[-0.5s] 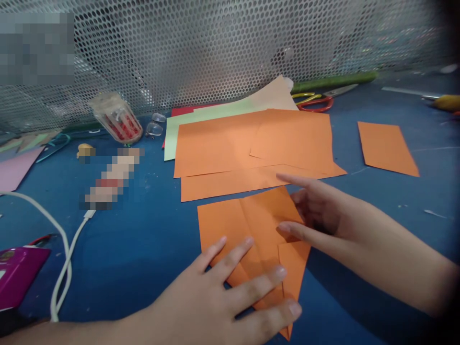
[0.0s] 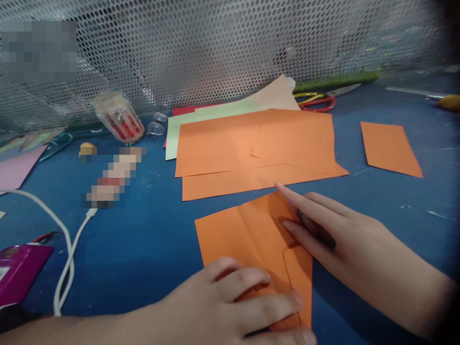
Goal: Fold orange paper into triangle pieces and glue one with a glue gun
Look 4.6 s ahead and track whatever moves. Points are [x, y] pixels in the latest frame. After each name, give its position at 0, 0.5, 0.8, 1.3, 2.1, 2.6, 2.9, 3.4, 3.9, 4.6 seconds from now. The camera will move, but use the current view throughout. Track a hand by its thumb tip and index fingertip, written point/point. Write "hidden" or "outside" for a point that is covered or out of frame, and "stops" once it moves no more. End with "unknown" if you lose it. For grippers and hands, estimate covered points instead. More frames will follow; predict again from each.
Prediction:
folded orange paper: [260, 255] [263, 263] [270, 276] [266, 277] [265, 276] [265, 275] [264, 274] [265, 275] [268, 273] [272, 272]
left hand: outside/[310, 340] outside/[306, 338] [278, 327]/[287, 292] [277, 314]/[254, 247] [272, 313]/[256, 249] [273, 312]/[256, 248] [266, 298]/[261, 240] [268, 315]/[253, 252] [270, 314]/[258, 251] [270, 315]/[260, 254]
right hand: [291, 213]/[267, 183] [285, 219]/[265, 218] [284, 246]/[252, 241] [283, 257]/[239, 251] [284, 257]/[244, 252] [284, 263]/[248, 251] [274, 240]/[242, 224] [273, 237]/[237, 218] [285, 237]/[256, 226] [301, 233]/[316, 249]

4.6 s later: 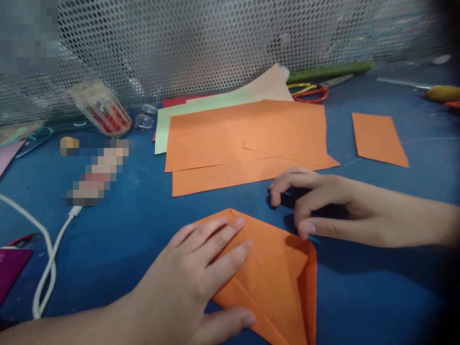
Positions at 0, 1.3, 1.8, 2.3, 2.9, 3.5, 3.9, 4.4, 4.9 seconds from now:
folded orange paper: [262, 268] [255, 269] [243, 257] [231, 265] [251, 257] [242, 228] [243, 229] [240, 229] [238, 228]
left hand: [259, 314]/[250, 249] [230, 285]/[250, 258] [231, 277]/[221, 212] [239, 276]/[216, 199] [202, 234]/[233, 225] [200, 230]/[213, 212] [211, 237]/[217, 196] [217, 240]/[231, 214] [217, 255]/[226, 233]
right hand: [291, 227]/[307, 242] [262, 303]/[232, 212] [275, 301]/[237, 278] unknown

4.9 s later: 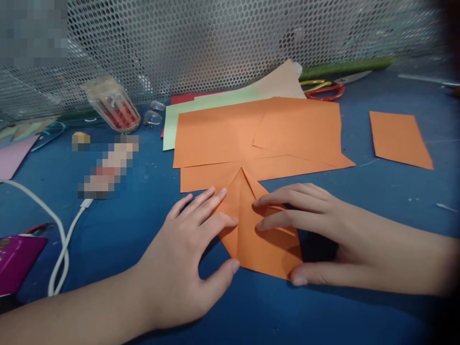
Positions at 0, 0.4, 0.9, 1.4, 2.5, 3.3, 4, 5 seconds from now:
folded orange paper: [249, 224] [248, 220] [249, 220] [244, 221] [238, 218] [235, 213] [237, 213] [240, 211]
left hand: [227, 251]/[236, 229] [241, 266]/[237, 231] [241, 256]/[231, 230] [223, 236]/[225, 243] [221, 243]/[231, 258] [219, 261]/[242, 288] [215, 268]/[251, 274] [211, 262]/[249, 269]
right hand: [281, 283]/[258, 238] [269, 260]/[259, 236] [291, 245]/[280, 250] [265, 223]/[279, 241] [248, 209]/[261, 227] [248, 205]/[263, 222] [245, 202]/[263, 216] [264, 219]/[260, 210]

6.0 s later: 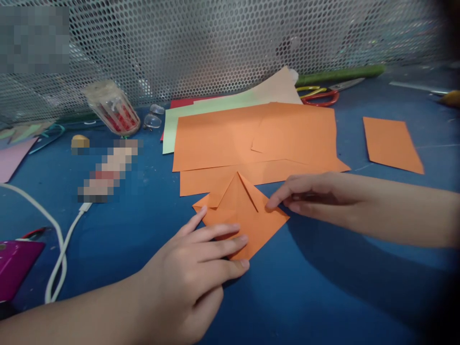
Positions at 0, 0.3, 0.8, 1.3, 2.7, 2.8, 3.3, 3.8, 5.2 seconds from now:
folded orange paper: [241, 217] [241, 218] [241, 209] [240, 207] [239, 203] [239, 203] [239, 204] [238, 201] [241, 200]
left hand: [213, 265]/[250, 272] [218, 249]/[232, 257] [217, 243]/[239, 247] [213, 249]/[240, 247] [227, 254]/[245, 239] [227, 255]/[243, 242] [234, 262]/[240, 253] [234, 260]/[239, 256] [238, 266]/[257, 254]

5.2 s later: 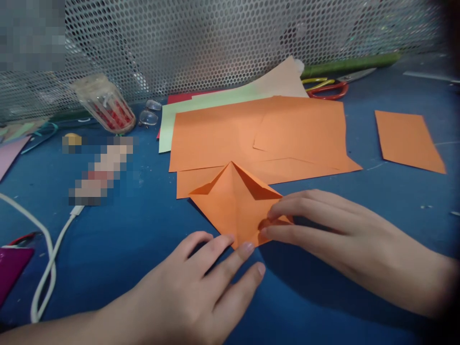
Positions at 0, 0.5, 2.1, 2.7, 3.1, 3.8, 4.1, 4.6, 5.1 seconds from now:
folded orange paper: [241, 207] [242, 208] [242, 208] [281, 270] [263, 304] [246, 289] [249, 290] [251, 289] [257, 286]
left hand: [238, 286]/[261, 270] [234, 291]/[263, 272] [223, 274]/[237, 257] [220, 269]/[250, 251] [220, 261]/[224, 274] [192, 238]/[221, 211] [204, 239]/[236, 240] [238, 294]/[239, 237] [254, 319]/[242, 233]
right hand: [289, 229]/[264, 239] [297, 270]/[257, 251] [304, 225]/[295, 239] [290, 300]/[250, 237] [295, 291]/[256, 249] [287, 242]/[244, 223] [285, 241]/[242, 226] [276, 242]/[237, 222] [271, 239]/[240, 236]

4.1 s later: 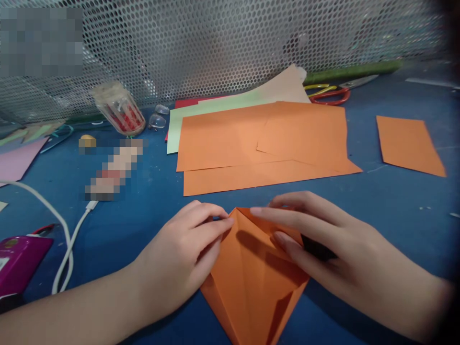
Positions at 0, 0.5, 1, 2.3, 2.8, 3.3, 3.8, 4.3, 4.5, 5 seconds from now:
folded orange paper: [252, 268] [253, 268] [258, 266] [261, 261] [261, 264] [260, 267] [261, 269] [261, 270] [262, 270] [263, 266]
left hand: [211, 226]/[240, 228] [242, 263]/[243, 226] [256, 287]/[245, 224] [243, 261]/[247, 233] [240, 258]/[245, 224] [240, 260]/[246, 222] [245, 265]/[252, 230] [239, 267]/[250, 222] [240, 264]/[252, 221] [238, 263]/[248, 224]
right hand: [284, 229]/[245, 215] [276, 231]/[241, 214] [272, 226]/[244, 225] [276, 218]/[255, 209] [281, 224]/[248, 216] [285, 235]/[249, 224] [286, 231]/[256, 229] [287, 230]/[250, 228] [289, 231]/[246, 224] [286, 223]/[245, 206]

